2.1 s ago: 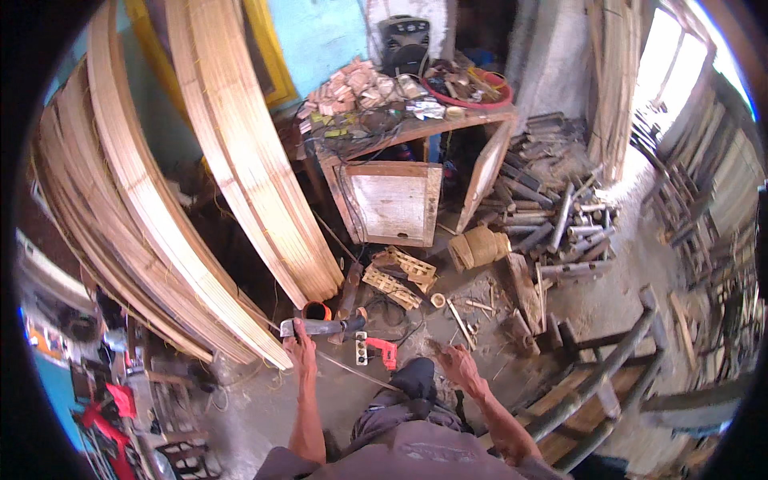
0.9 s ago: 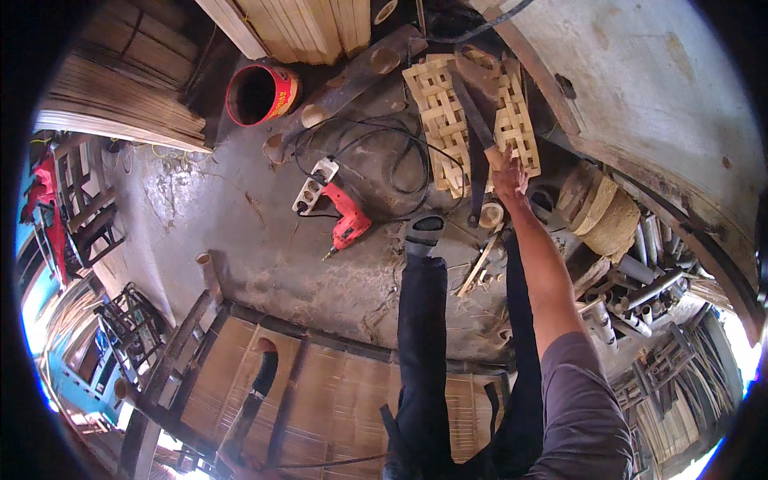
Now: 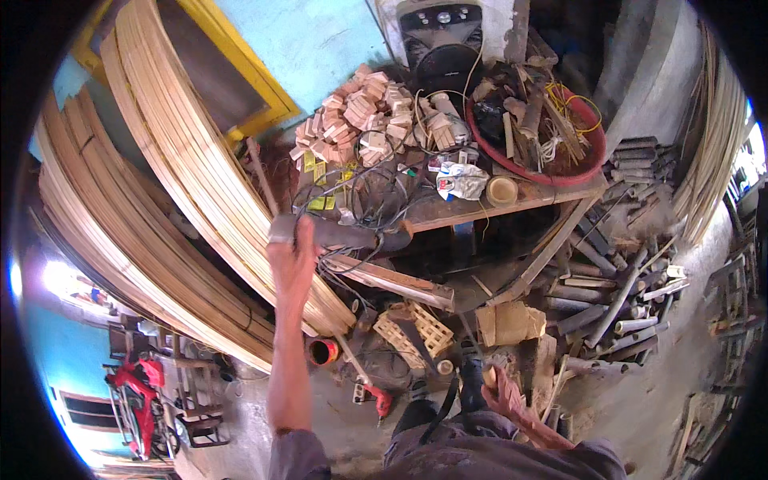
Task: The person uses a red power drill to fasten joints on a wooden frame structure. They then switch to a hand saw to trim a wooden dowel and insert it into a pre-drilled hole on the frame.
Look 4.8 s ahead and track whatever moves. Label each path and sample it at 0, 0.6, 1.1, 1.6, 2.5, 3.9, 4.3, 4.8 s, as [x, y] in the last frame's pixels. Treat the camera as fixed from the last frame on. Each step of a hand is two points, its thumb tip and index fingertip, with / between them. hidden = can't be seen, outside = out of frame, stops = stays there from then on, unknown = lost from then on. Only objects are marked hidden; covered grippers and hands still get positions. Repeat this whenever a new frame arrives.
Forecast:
machete with black handle: [341, 235] [406, 193] [401, 194] [393, 199] [416, 205] [438, 116] [497, 139] [400, 263]
thin bamboo stick: [310, 274] [384, 225] [385, 222] [374, 225] [392, 224] [377, 412] [390, 442] outside
metal file with wooden handle: [479, 354] [421, 217] [425, 218] [427, 231] [433, 236] [411, 157] hidden hidden
left hand: [309, 216]/[315, 230] [396, 173]/[387, 188] [395, 176]/[384, 190] [385, 179]/[374, 190] [405, 187]/[397, 198] [302, 379]/[293, 375] [313, 433]/[304, 431] outside
right hand: [486, 388]/[494, 365] [437, 277]/[447, 242] [439, 270]/[448, 243] [441, 270]/[447, 247] [443, 276]/[451, 253] [436, 186]/[441, 176] [466, 185]/[470, 177] [406, 287]/[410, 268]

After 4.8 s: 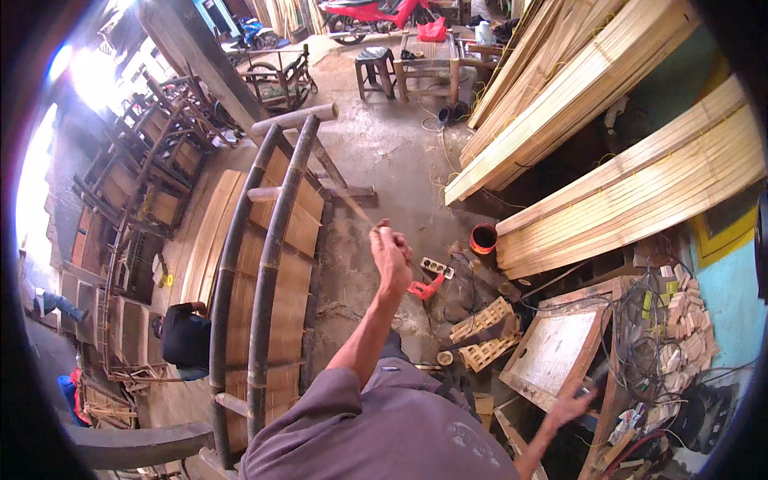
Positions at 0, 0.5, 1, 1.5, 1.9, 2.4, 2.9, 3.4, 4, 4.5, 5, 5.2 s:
machete with black handle: [595, 377] [425, 200] [365, 116] [364, 88] [335, 61] [331, 70] [324, 73] [243, 52] [252, 5] outside [263, 71] outside
thin bamboo stick: [362, 216] [363, 228] [336, 181] [261, 124] [222, 127] [232, 147] [235, 152] [248, 101] [243, 84] stops
left hand: [387, 228]/[389, 223] [340, 211]/[347, 211] [324, 190]/[325, 191] [280, 116]/[283, 118] [250, 114]/[249, 116] [252, 131]/[248, 133] [255, 133]/[251, 136] [266, 108]/[263, 110] [244, 77]/[253, 87] stops
right hand: [577, 380]/[586, 382] [416, 231]/[427, 232] [368, 134]/[380, 131] [376, 101]/[375, 93] [348, 73]/[346, 67] [349, 77]/[344, 74] [341, 76]/[337, 73] [262, 41]/[258, 39] [254, 18]/[251, 16] [255, 12]/[257, 12] [274, 47]/[267, 46] [253, 9]/[253, 9]

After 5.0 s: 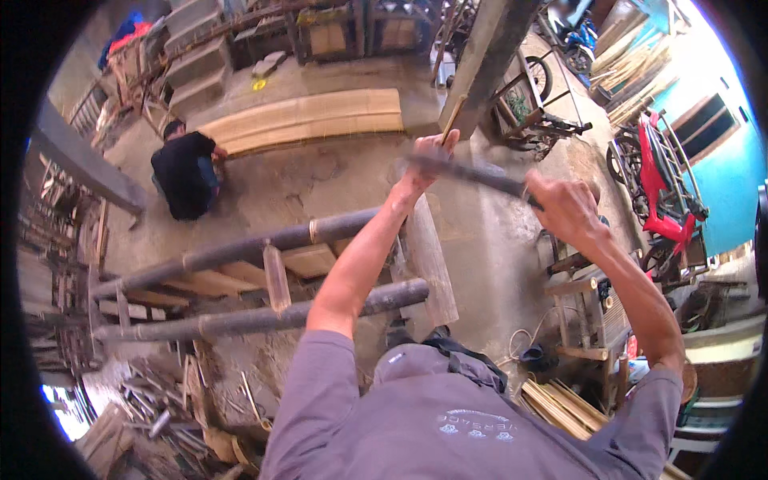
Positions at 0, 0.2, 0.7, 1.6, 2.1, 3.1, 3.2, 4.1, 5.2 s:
machete with black handle: [474, 175] [679, 52] [711, 88] [475, 123] [477, 139] [406, 199] [400, 211] [415, 185] [411, 236]
thin bamboo stick: [446, 130] [444, 137] [443, 135] [438, 140] [425, 146] [388, 176] [387, 180] [373, 206] [447, 118]
left hand: [453, 137]/[444, 157] [453, 136]/[444, 158] [451, 136]/[440, 156] [448, 139]/[437, 160] [439, 147]/[431, 162] [408, 180]/[409, 185] [407, 181]/[407, 187] [394, 199]/[396, 204] [452, 131]/[445, 139]
right hand: [543, 175]/[543, 152] [633, 79]/[631, 75] [628, 82]/[627, 72] [550, 165]/[554, 145] [519, 198]/[523, 185] [424, 213]/[419, 225] [418, 220]/[417, 237] [429, 200]/[425, 220] [438, 247]/[426, 231]

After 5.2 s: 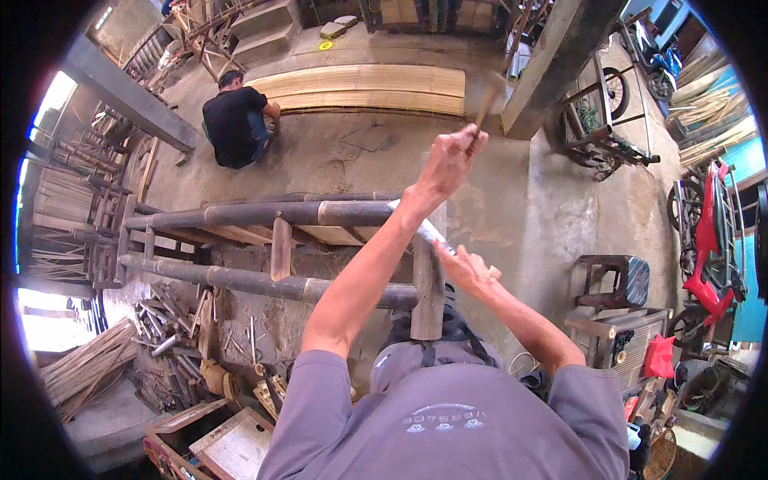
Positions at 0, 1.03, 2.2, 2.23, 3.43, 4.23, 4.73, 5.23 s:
machete with black handle: [430, 233] [418, 171] [400, 203] [436, 177] [370, 301] [406, 318] [398, 297] [391, 315]
thin bamboo stick: [480, 118] [382, 330] [424, 360] [429, 368] [395, 373] [425, 376] [416, 385] [422, 344]
left hand: [481, 134]/[474, 141] [385, 313]/[381, 296] [421, 371]/[427, 353] [424, 376]/[430, 358] [395, 364]/[401, 346] [424, 373]/[432, 354] [416, 383]/[416, 361] [424, 353]/[420, 340]
right hand: [454, 252]/[447, 231] [433, 244]/[433, 199] [459, 248]/[456, 247] [474, 233]/[473, 232] [437, 290]/[435, 285] [454, 286]/[449, 277] [462, 278]/[464, 273] [438, 328]/[432, 317]

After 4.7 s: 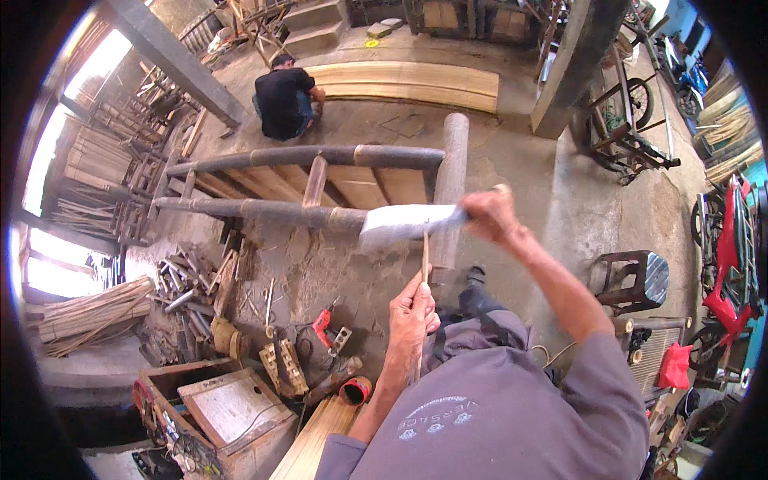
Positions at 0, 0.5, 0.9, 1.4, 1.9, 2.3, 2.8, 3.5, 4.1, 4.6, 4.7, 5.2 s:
machete with black handle: [418, 221] [409, 240] [489, 236] [533, 206] [525, 222] [522, 225] [483, 146] [603, 99] [659, 50] [686, 44] [512, 139] [618, 96]
thin bamboo stick: [424, 294] [435, 268] [436, 248] [364, 190] [355, 205] [354, 212] [445, 185] [460, 180] [460, 179] [460, 178] [456, 181] [464, 179]
left hand: [424, 287]/[427, 270] [436, 277]/[434, 264] [448, 247]/[443, 239] [374, 182]/[377, 172] [379, 197]/[366, 182] [385, 205]/[375, 190] [453, 190]/[454, 171] [465, 147]/[467, 162] [470, 151]/[470, 168] [469, 155]/[467, 160] [463, 151]/[461, 165] [477, 156]/[473, 167]
right hand: [478, 208]/[480, 205] [453, 258]/[448, 248] [497, 277]/[494, 275] [535, 247]/[550, 212] [537, 259]/[537, 241] [533, 259]/[533, 241] [571, 176]/[566, 150] [600, 136]/[599, 113] [640, 82]/[639, 62] [601, 114]/[600, 104] [580, 160]/[576, 144] [605, 122]/[606, 114]

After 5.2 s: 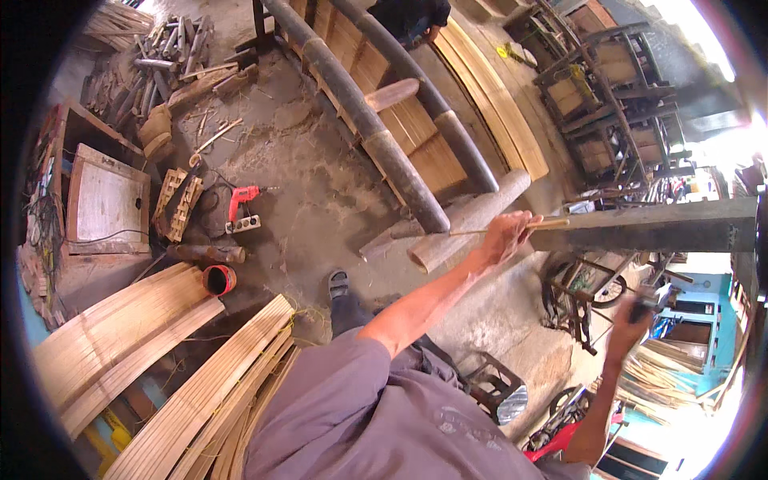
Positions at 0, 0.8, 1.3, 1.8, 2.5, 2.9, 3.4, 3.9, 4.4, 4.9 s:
machete with black handle: [648, 300] [670, 303] [548, 234] [457, 228] [466, 222] [447, 234] [438, 234] [430, 246] [544, 259] [585, 306]
thin bamboo stick: [510, 228] [505, 228] [498, 225] [472, 213] [428, 212] [420, 201] [423, 174] [394, 218] [494, 293] [515, 323]
left hand: [535, 225]/[526, 228] [533, 222]/[521, 232] [519, 225]/[516, 224] [487, 222]/[473, 226] [440, 212]/[435, 223] [430, 197]/[423, 211] [403, 148]/[414, 162] [359, 195]/[376, 205] [461, 284]/[465, 299] [532, 314]/[527, 308]
right hand: [628, 302]/[632, 299] [624, 300]/[631, 295] [527, 301]/[541, 283] [450, 258]/[449, 258] [448, 258]/[450, 251] [450, 266]/[451, 258] [421, 285]/[429, 260] [425, 284]/[433, 259] [525, 289]/[535, 266] [556, 334]/[581, 320]

